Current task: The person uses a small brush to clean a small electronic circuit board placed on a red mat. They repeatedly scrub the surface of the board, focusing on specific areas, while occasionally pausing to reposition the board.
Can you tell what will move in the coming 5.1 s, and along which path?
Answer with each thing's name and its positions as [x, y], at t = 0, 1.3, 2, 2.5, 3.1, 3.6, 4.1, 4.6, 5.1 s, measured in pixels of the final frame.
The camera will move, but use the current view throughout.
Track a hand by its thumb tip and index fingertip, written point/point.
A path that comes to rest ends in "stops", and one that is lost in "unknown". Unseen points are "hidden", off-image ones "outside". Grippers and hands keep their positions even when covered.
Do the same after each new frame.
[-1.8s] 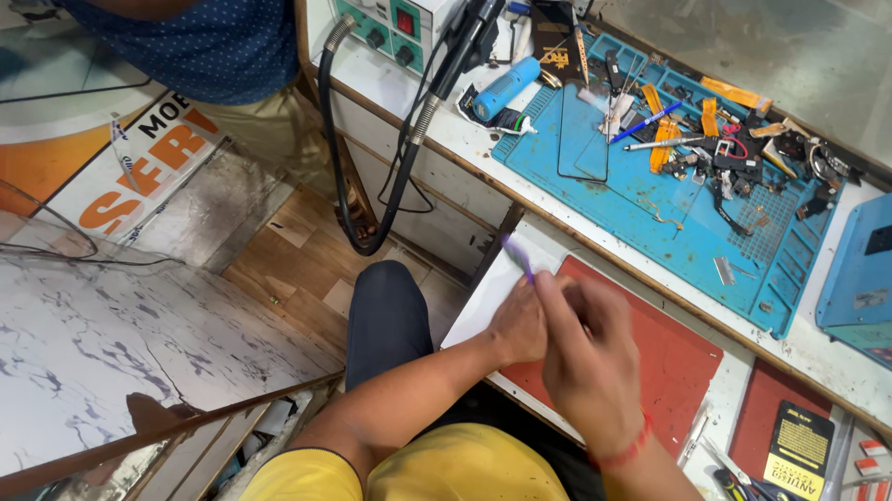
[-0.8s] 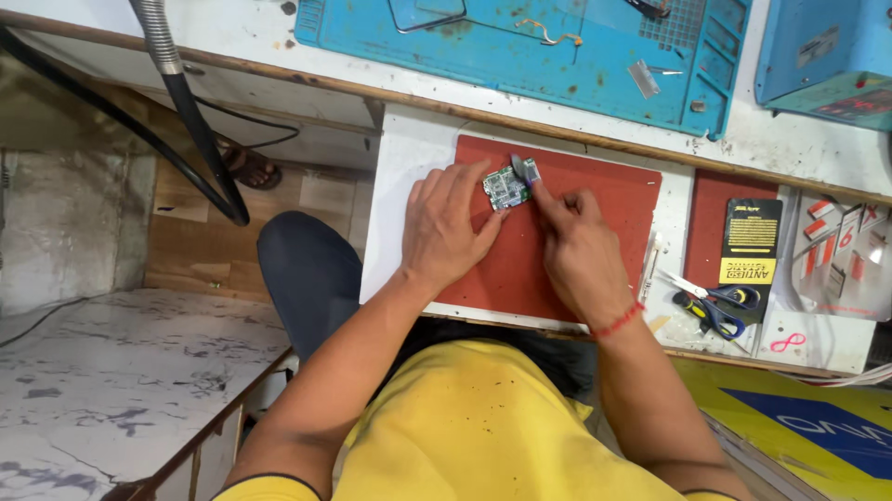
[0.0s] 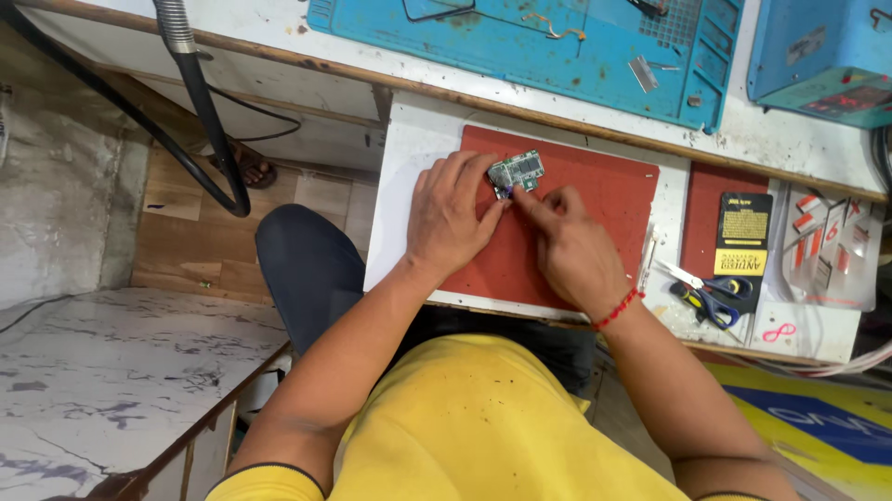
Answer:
purple toothbrush: [509, 185] [525, 204] [525, 192] [538, 179] [538, 180] [528, 190] [536, 175] [538, 163] [529, 176]
right hand: [547, 223]/[519, 185] [561, 240]/[532, 196] [549, 228]/[529, 187] [563, 230]/[542, 186] [562, 227]/[546, 190] [554, 233]/[538, 194] [567, 217]/[547, 173] [560, 224]/[536, 180] [564, 219]/[541, 173]

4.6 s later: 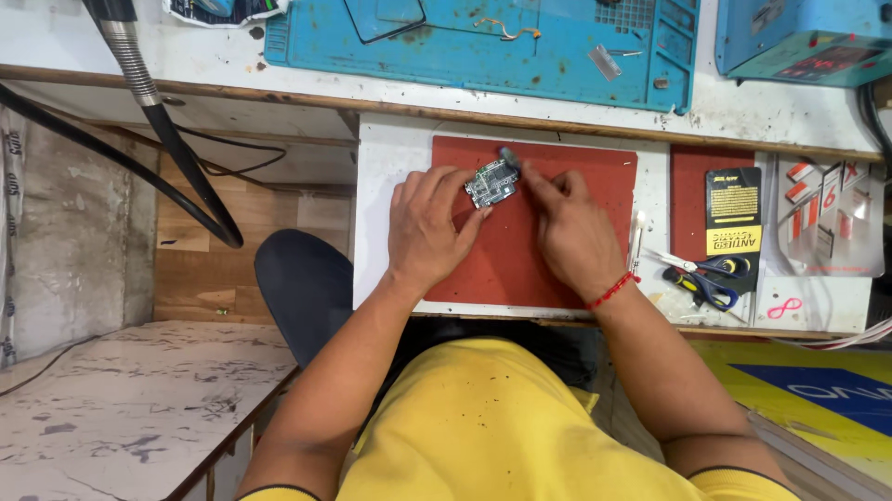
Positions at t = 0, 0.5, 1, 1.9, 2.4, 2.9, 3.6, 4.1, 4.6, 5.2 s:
purple toothbrush: [514, 163] [507, 177] [517, 191] [485, 196] [483, 196] [498, 182] [509, 163] [515, 161] [500, 176] [493, 204]
right hand: [544, 221]/[515, 181] [548, 216]/[518, 173] [541, 223]/[520, 185] [541, 218]/[504, 183] [527, 226]/[492, 191] [533, 224]/[506, 190] [544, 214]/[510, 173] [545, 207]/[518, 170] [534, 214]/[508, 174] [536, 232]/[500, 193]

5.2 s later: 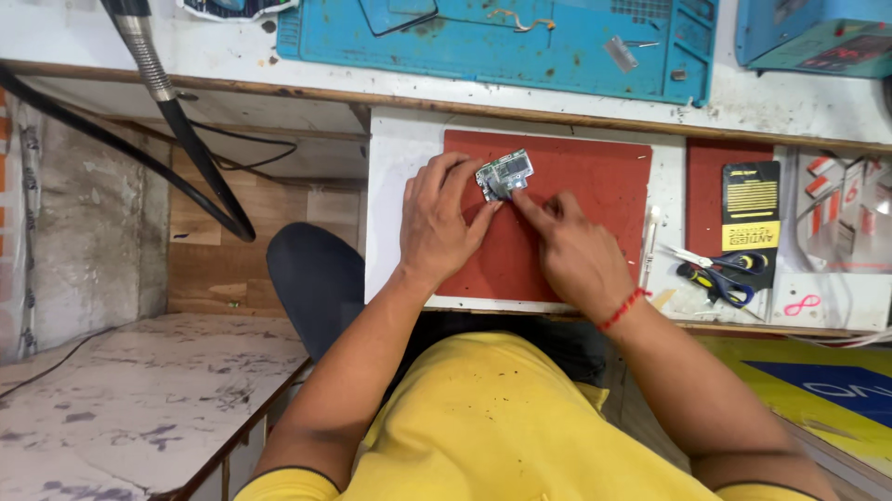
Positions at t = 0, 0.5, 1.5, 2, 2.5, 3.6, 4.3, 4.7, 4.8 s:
purple toothbrush: [505, 192] [496, 193] [505, 171] [532, 171] [526, 160] [514, 169] [542, 155] [538, 155] [531, 147]
right hand: [549, 221]/[512, 180] [553, 228]/[518, 188] [550, 213]/[521, 164] [564, 211]/[539, 167] [556, 217]/[532, 167] [548, 206]/[526, 167] [566, 212]/[543, 163] [554, 194]/[545, 157] [553, 193]/[542, 154]

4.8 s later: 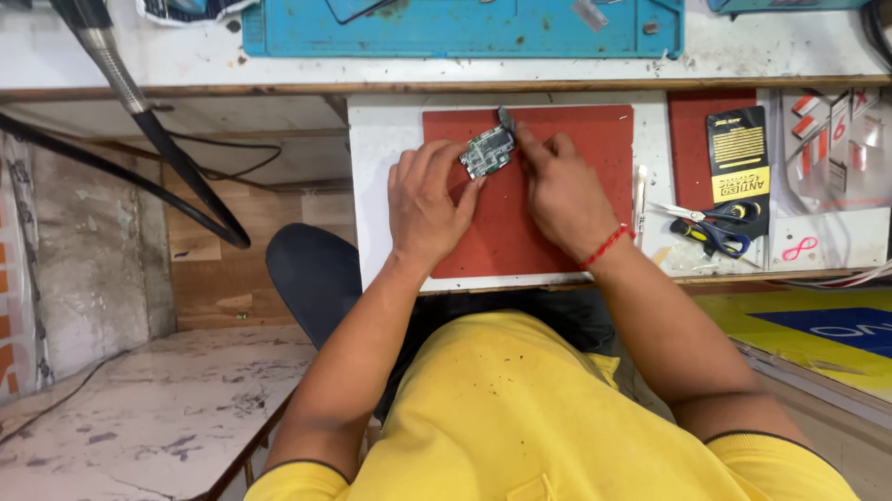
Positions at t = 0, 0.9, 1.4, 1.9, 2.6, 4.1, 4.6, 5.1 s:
purple toothbrush: [510, 127] [478, 158] [472, 191] [469, 190] [454, 216] [472, 199] [453, 191] [453, 205]
small green circuit board: [488, 152] [491, 144] [491, 144] [491, 144] [489, 152] [483, 163] [480, 152] [461, 162]
left hand: [477, 181]/[464, 147] [481, 179]/[464, 150] [463, 198]/[476, 186] [464, 207]/[480, 205] [444, 251]/[443, 225] [463, 243]/[469, 204] [442, 241]/[448, 202] [437, 250]/[444, 211]
right hand: [536, 171]/[521, 133] [512, 191]/[489, 153] [491, 212]/[475, 171] [495, 172]/[490, 111] [504, 176]/[499, 134] [508, 176]/[503, 142] [502, 174]/[499, 138] [491, 174]/[488, 145]

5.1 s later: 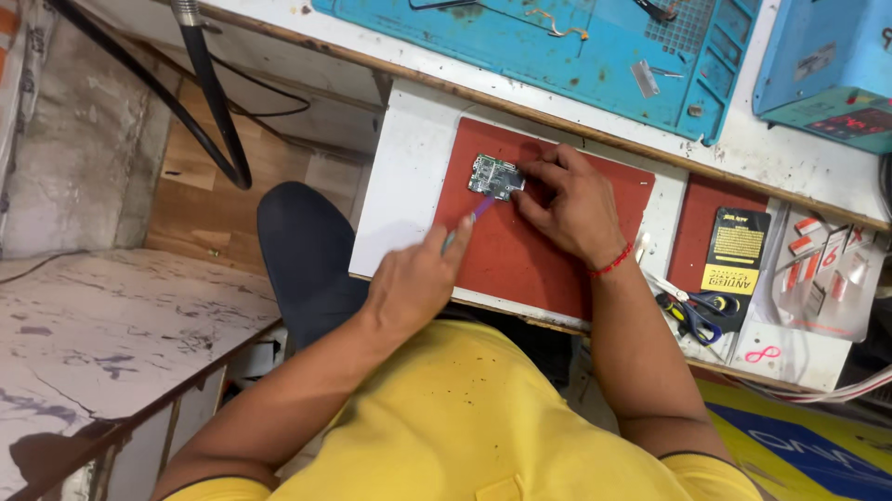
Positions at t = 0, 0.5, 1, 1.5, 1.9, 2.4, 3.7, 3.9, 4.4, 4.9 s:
purple toothbrush: [472, 216] [470, 209] [483, 214] [470, 215] [466, 214] [469, 215] [477, 211] [572, 206] [504, 193] [520, 184]
left hand: [444, 254]/[462, 219] [441, 248]/[462, 212] [452, 255]/[474, 215] [439, 250]/[465, 218] [436, 250]/[459, 213] [439, 250]/[462, 220] [461, 228]/[472, 218] [502, 250]/[502, 235] [480, 214]/[471, 168] [479, 216]/[470, 180]
right hand: [519, 197]/[525, 169] [520, 195]/[523, 165] [520, 199]/[523, 169] [513, 203]/[513, 167] [517, 194]/[519, 165] [517, 193]/[517, 163] [481, 221]/[468, 200] [553, 213]/[553, 191] [528, 234]/[513, 193] [544, 230]/[534, 186]

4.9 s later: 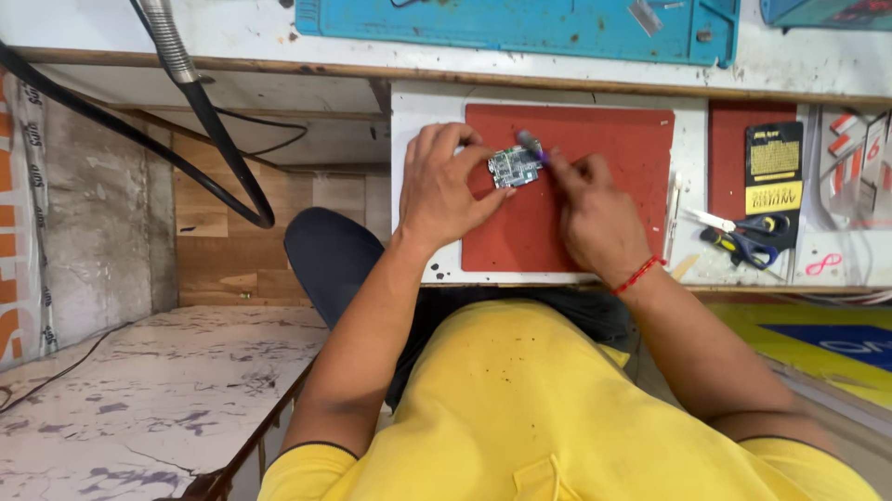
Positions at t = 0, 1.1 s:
purple toothbrush: [539, 154] [511, 159]
right hand: [573, 195]/[553, 154] [557, 211]/[520, 158]

